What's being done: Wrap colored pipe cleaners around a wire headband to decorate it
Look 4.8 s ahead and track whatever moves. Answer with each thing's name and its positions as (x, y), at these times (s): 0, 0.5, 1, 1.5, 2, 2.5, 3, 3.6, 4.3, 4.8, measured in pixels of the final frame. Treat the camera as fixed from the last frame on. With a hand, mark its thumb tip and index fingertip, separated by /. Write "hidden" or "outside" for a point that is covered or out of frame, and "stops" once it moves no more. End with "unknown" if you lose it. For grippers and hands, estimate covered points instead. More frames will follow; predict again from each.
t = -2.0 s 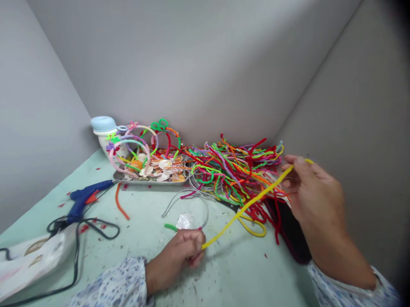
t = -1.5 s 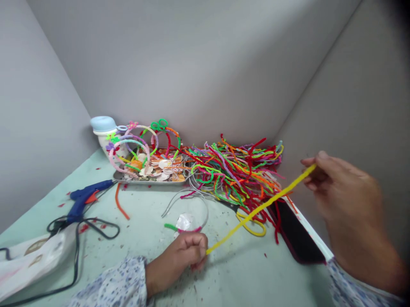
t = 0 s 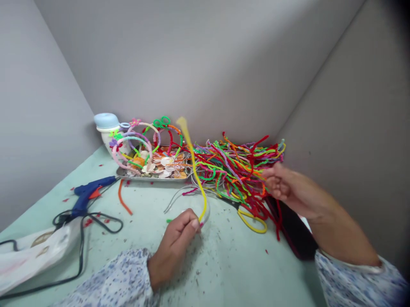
yellow pipe cleaner: (195, 173) (194, 163) (264, 211) (280, 199) (266, 219) (249, 232) (246, 235) (243, 234) (243, 241) (244, 244)
left hand: (196, 219)/(196, 236) (203, 224)/(202, 239) (198, 221)/(193, 236) (198, 221)/(198, 225) (202, 228)/(202, 227) (200, 217)/(199, 219) (200, 219)/(200, 218) stops
right hand: (271, 167)/(264, 177) (203, 221)/(205, 223) (202, 222)/(203, 228) (213, 209)/(215, 215) (213, 213)/(214, 219) (211, 213)/(210, 219) (208, 215)/(206, 220) (206, 216)/(205, 222) (205, 220)/(203, 224) (204, 221)/(204, 226)

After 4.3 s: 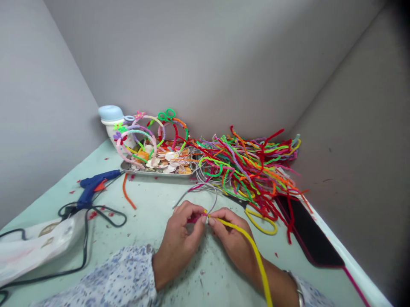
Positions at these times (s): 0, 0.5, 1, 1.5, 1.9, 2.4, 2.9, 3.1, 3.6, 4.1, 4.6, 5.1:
yellow pipe cleaner: (252, 243) (253, 246) (253, 246) (256, 244) (265, 243) (276, 209) (215, 230) (213, 230) (220, 233) (227, 238) (227, 241) (219, 239)
left hand: (203, 216)/(206, 217) (203, 218)/(207, 218) (202, 217)/(207, 215) (202, 218)/(210, 215) (202, 219)/(212, 214) (205, 221)/(212, 219) (205, 221)/(211, 221) (205, 220)/(210, 225) (207, 217)/(208, 228) stops

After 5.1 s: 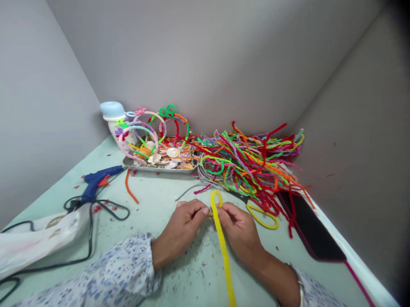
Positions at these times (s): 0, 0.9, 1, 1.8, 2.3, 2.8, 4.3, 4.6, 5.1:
yellow pipe cleaner: (220, 232) (248, 227) (258, 229) (232, 233) (161, 221) (169, 204) (157, 180) (163, 175) (169, 182)
wire headband partly wrapped in green and magenta: (210, 210) (212, 209) (212, 209) (211, 210) (207, 208) (202, 196) (208, 193) stops
left hand: (210, 208)/(211, 222) (210, 211)/(208, 220) (209, 210)/(208, 220) (206, 213)/(206, 221) (205, 213)/(205, 222) (204, 215)/(208, 220) (199, 205)/(201, 210) (200, 208)/(203, 214) (201, 208)/(204, 214)
right hand: (216, 208)/(214, 219) (218, 209)/(216, 218) (219, 210)/(216, 218) (218, 211)/(215, 220) (212, 215)/(203, 215) (207, 199)/(203, 204) (214, 199)/(212, 204) (209, 203)/(204, 190) (207, 204)/(200, 203)

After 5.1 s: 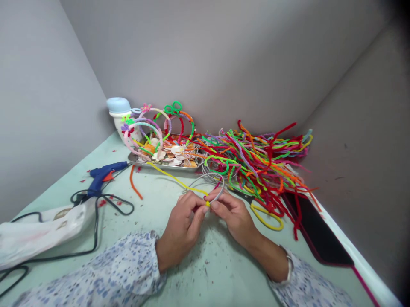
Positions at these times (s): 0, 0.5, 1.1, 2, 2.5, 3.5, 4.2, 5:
yellow pipe cleaner: (174, 179) (182, 181) (193, 180) (195, 181) (195, 180) (205, 191) (206, 196) (207, 198)
left hand: (206, 206)/(208, 212) (206, 206)/(208, 214) (205, 206)/(207, 211) (204, 204)/(209, 204) (206, 207)/(210, 204) (198, 200)/(203, 203) (202, 201)/(204, 209) (204, 203)/(207, 209)
right hand: (212, 202)/(205, 201) (212, 201)/(207, 204) (211, 200)/(216, 211) (210, 200)/(215, 212) (212, 199)/(214, 209) (219, 204)/(211, 214) (213, 207)/(208, 210) (214, 206)/(207, 201)

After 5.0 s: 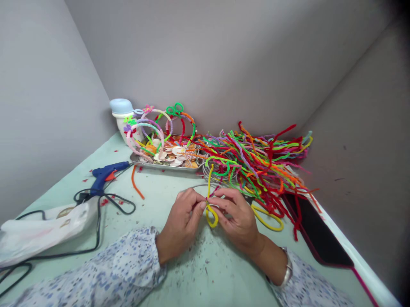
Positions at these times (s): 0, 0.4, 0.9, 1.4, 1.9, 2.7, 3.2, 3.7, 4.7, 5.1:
yellow pipe cleaner: (208, 198) (220, 217) (225, 221) (227, 222) (228, 223) (227, 221) (231, 177) (237, 209) (240, 192) (244, 184)
wire headband partly wrapped in green and magenta: (214, 193) (213, 194) (211, 195) (211, 196) (211, 197) (211, 198) (212, 207) (209, 205) (209, 202) (210, 201)
left hand: (204, 203)/(208, 209) (205, 205)/(209, 212) (206, 207)/(208, 210) (206, 209)/(208, 214) (206, 214)/(207, 215) (206, 213)/(204, 217) (203, 212)/(203, 215) (204, 209)/(205, 211) stops
right hand: (215, 206)/(208, 201) (214, 207)/(209, 204) (212, 207)/(210, 206) (212, 207)/(210, 209) (210, 207)/(210, 213) (211, 205)/(212, 215) (228, 195)/(216, 191) (214, 209)/(207, 206) stops

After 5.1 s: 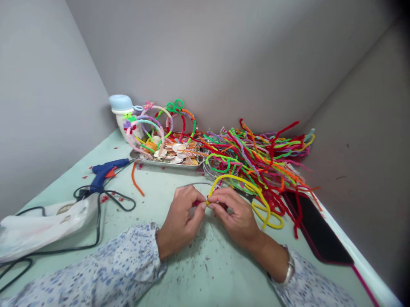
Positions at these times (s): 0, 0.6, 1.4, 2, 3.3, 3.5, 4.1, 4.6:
yellow pipe cleaner: (245, 182) (245, 182) (240, 192) (237, 186) (239, 187) (238, 179) (226, 173) (225, 173)
left hand: (204, 203)/(206, 208) (204, 203)/(206, 208) (205, 204)/(206, 209) (205, 204)/(208, 208) (205, 204)/(208, 207) (205, 204)/(208, 207) (201, 197)/(206, 199) (203, 198)/(207, 201)

